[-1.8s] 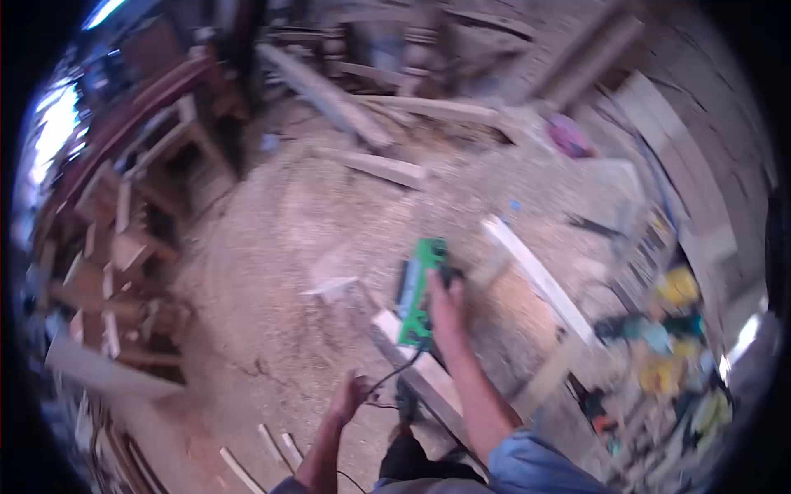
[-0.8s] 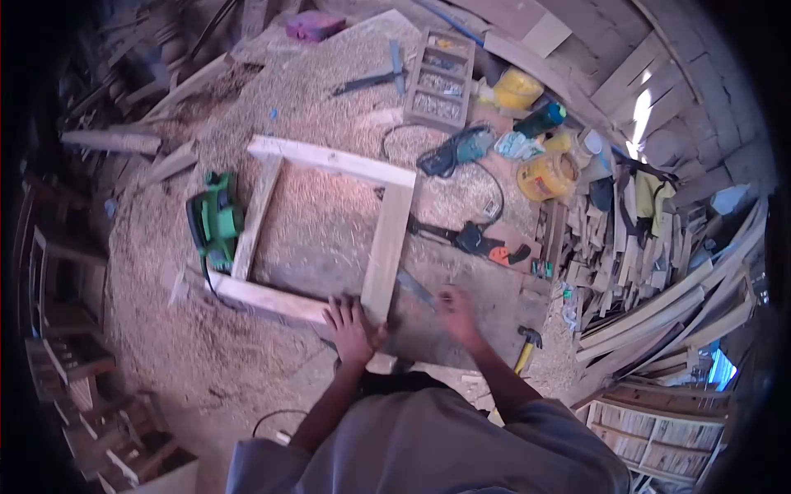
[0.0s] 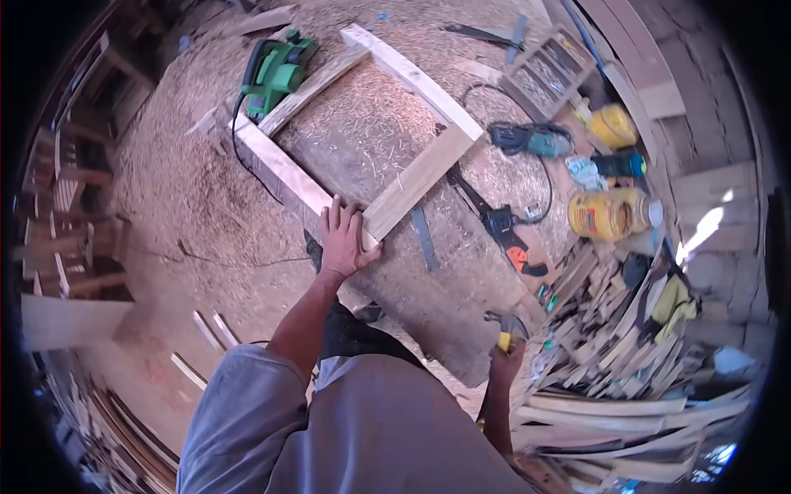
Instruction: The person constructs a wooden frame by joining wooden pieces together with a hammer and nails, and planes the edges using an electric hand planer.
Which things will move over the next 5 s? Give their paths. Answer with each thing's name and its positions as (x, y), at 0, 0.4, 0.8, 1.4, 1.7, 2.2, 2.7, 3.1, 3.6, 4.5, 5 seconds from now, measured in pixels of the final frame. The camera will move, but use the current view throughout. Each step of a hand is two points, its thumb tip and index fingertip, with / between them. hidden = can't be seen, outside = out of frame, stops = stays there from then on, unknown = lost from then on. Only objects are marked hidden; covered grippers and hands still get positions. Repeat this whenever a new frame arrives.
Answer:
claw hammer with yellow and black handle: (503, 345) (406, 185) (398, 175) (502, 322) (505, 312) (502, 306) (502, 306) (502, 306) (488, 315) (411, 312) (404, 301)
rectangular wooden frame: (356, 138) (356, 138) (356, 138) (368, 139) (374, 141) (380, 143) stops
small metal nail: hidden hidden hidden hidden hidden hidden hidden (543, 85) (408, 216) (412, 243) (411, 241)
left hand: (383, 246)/(359, 212) (378, 247)/(357, 212) (382, 249)/(357, 214) (409, 255)/(385, 221) (426, 244)/(403, 203) (546, 93)/(546, 93) (550, 86)/(548, 86) (547, 87)/(546, 84) (408, 220)/(413, 218) (411, 244)/(414, 241) (405, 245)/(413, 239)
right hand: (496, 346)/(508, 339) (395, 174)/(392, 152) (371, 173)/(366, 169) (493, 304)/(506, 294) (488, 296)/(510, 292) (494, 287)/(517, 291) (497, 287)/(518, 290) (499, 289)/(519, 290) (490, 304)/(501, 302) (402, 310)/(435, 300) (397, 307)/(423, 288)

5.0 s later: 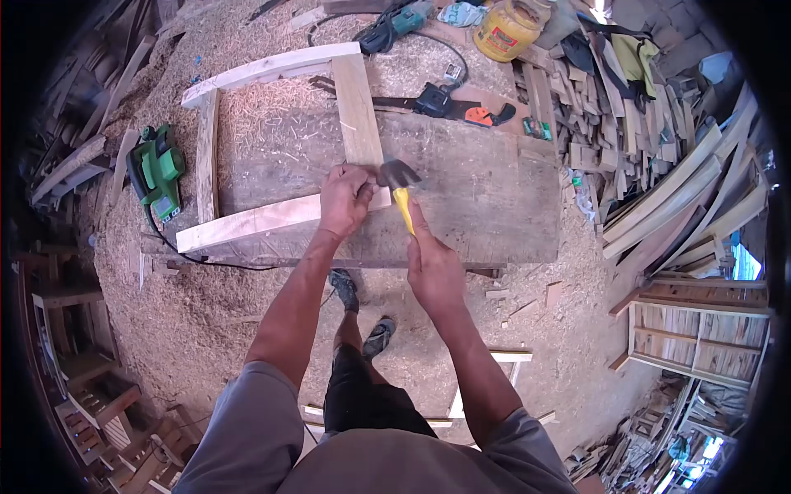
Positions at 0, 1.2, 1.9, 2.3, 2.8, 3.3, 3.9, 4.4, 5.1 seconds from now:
claw hammer with yellow and black handle: (413, 232) (414, 216) (449, 229) (454, 241) (408, 221) (421, 201) (421, 235) (483, 201) (487, 205)
left hand: (372, 191)/(373, 181) (363, 215)/(357, 152) (362, 213)/(357, 151) (362, 211)/(357, 151) (362, 218)/(361, 155) (359, 214)/(360, 154) (364, 209)/(364, 149) (350, 2)/(349, 0) outside
right hand: (414, 245)/(418, 204) (409, 230)/(417, 195) (426, 233)/(440, 197) (421, 243)/(426, 211) (412, 235)/(412, 202) (419, 229)/(422, 197) (419, 253)/(417, 224) (475, 203)/(490, 188) (477, 206)/(493, 193)

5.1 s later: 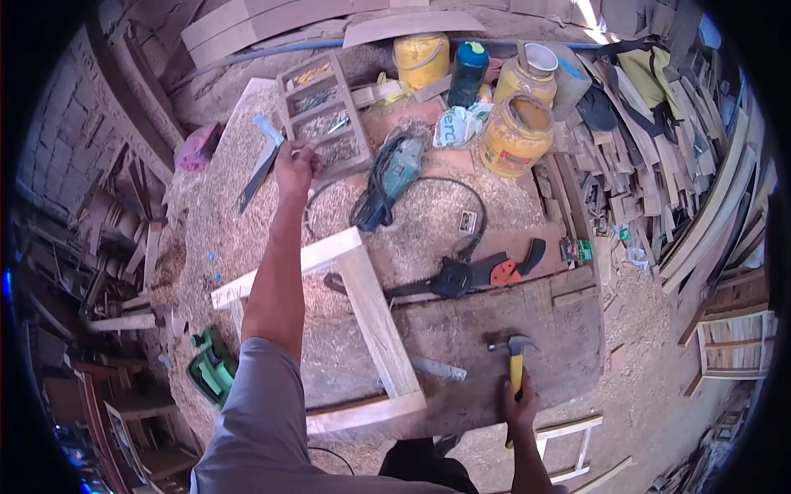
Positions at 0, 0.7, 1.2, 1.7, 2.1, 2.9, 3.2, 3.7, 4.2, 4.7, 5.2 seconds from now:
claw hammer with yellow and black handle: (517, 383) (494, 422) (441, 436) (496, 489) (439, 434) (431, 416) (448, 449) (437, 428) (446, 429) (461, 430) (478, 412)
small metal nail: hidden (376, 402) (393, 404) hidden hidden hidden hidden hidden hidden hidden hidden
left hand: (311, 143)/(313, 146) (380, 404)/(382, 401) (395, 406)/(394, 401) (356, 387)/(351, 385) (361, 382)/(356, 379) (356, 376)/(350, 375) (360, 381)/(354, 378) (361, 383)/(355, 380) (360, 380)/(355, 378) (359, 381)/(354, 380) (371, 378)/(360, 375)
right hand: (508, 384)/(523, 365) (478, 447)/(492, 426) (428, 472)/(430, 455) outside (408, 487)/(417, 470) (412, 447)/(416, 435) (419, 474)/(421, 466) (427, 457)/(428, 449) (431, 450)/(429, 431) (447, 452)/(444, 435) (484, 434)/(481, 411)

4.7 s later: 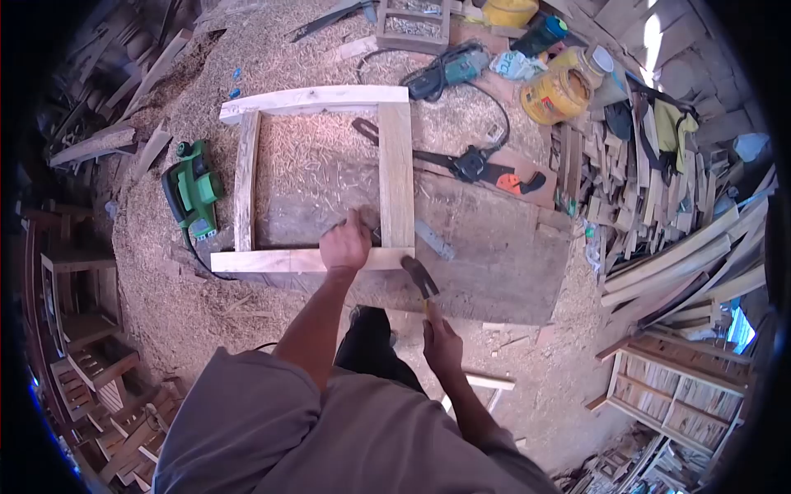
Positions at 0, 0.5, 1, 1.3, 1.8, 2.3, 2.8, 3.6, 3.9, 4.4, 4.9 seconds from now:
claw hammer with yellow and black handle: (433, 312) (453, 296) (494, 272) (494, 272) (494, 272) (494, 272) (495, 273) (494, 269) stops
rectangular wooden frame: (319, 180) (319, 180) (324, 169) (330, 171) (324, 170) (328, 188) (325, 193) (313, 192) (307, 195) (326, 223) (368, 255)
small green box: (566, 205) (566, 205) (571, 203) (563, 201) (515, 116) stops
left hand: (360, 223)/(354, 221) (372, 223)/(358, 221) (433, 248)/(393, 234) (433, 239)/(394, 235) (424, 237)/(387, 232) (412, 276)/(369, 260) (430, 171)/(417, 131) (308, 263)/(254, 256) (312, 278)/(312, 286) (311, 290)/(313, 295) (310, 326)/(289, 315)
right hand: (426, 323)/(430, 300) (466, 312)/(473, 283) (563, 202)/(580, 196) (554, 199)/(568, 193) (508, 127)/(521, 98) (505, 290)/(510, 261) (488, 288)/(508, 257) (493, 280)/(504, 258) (421, 168)/(434, 131) (408, 154)/(419, 131) (475, 271)/(485, 252)

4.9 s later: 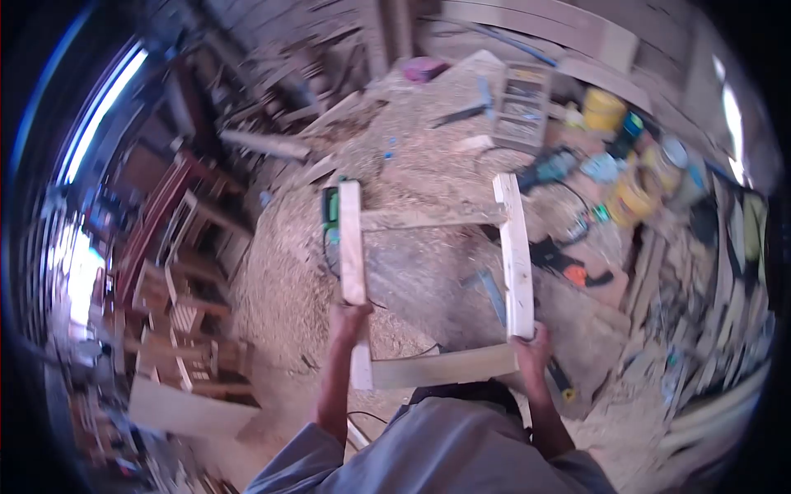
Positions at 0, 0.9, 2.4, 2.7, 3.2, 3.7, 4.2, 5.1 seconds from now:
green electric hand planer: (331, 215) (331, 215) (331, 215) (331, 215) (331, 215) (333, 208) (265, 288) (413, 368)
claw hammer with yellow and black handle: (556, 374) (556, 374) (556, 374) (556, 374) (556, 374) (556, 374) (556, 374) (539, 349)
rectangular wooden frame: (435, 290) (454, 246) (415, 282) (431, 283) (430, 274) (436, 276) (417, 268) (412, 265)
left hand: (371, 308)/(363, 299) (394, 232)/(434, 189) (379, 336)/(370, 343) (381, 317)/(367, 323) (338, 261)/(320, 262) (323, 206)/(318, 202) (251, 283)/(243, 282) (401, 364)/(396, 353)
right hand: (514, 336)/(529, 325) (516, 345)/(535, 305) (486, 277)/(497, 263) (501, 283)/(513, 278) (506, 289)/(517, 282) (518, 283)/(520, 282) (484, 276)/(503, 269) (535, 352)/(551, 335)

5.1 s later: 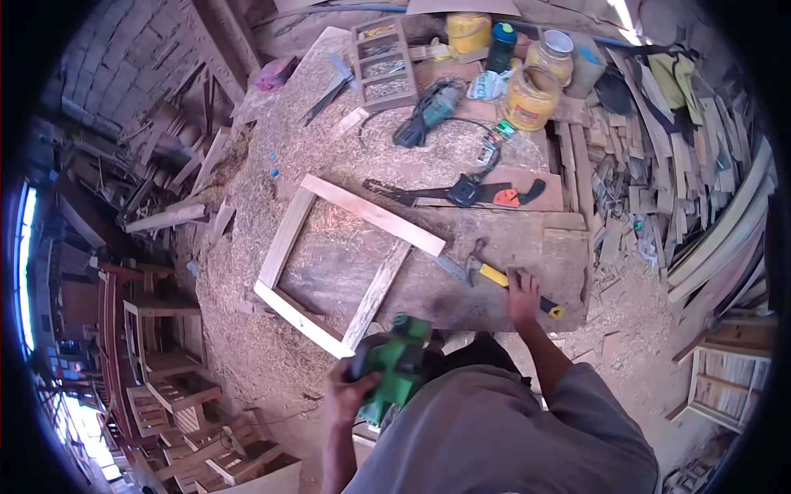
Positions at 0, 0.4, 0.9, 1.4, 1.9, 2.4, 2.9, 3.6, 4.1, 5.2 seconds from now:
green electric hand planer: (393, 368) (493, 291) (500, 264) (487, 267) stops
claw hammer with yellow and black handle: (506, 282) (549, 264) (550, 265) (550, 265) (550, 265) (550, 265) (550, 265) (550, 265) (550, 265) hidden
rectangular wooden frame: (340, 266) (340, 266) (340, 266) (340, 266) (340, 266) (340, 266) (340, 266) (346, 264) (340, 269) (342, 298)
small metal try square: (450, 266) (450, 266) (450, 266) (450, 266) (450, 266) (450, 266) (450, 266) (450, 266) hidden (419, 199)
left hand: (378, 373)/(368, 364) (493, 301)/(485, 290) (493, 300)/(486, 281) (370, 87)/(371, 89) (369, 54)/(367, 52) (369, 51)/(368, 52) (372, 49)/(367, 50) (280, 213)/(278, 216) (262, 237)/(261, 240) (258, 286)/(254, 286)
right hand: (502, 289)/(510, 266) (556, 274)/(560, 261) (486, 261)/(516, 237) (477, 275)/(498, 237) (475, 261)/(494, 236) (475, 254)/(491, 232) (474, 254)/(490, 232) (480, 259)/(491, 237) (417, 254)/(424, 226) (432, 203)/(429, 190)

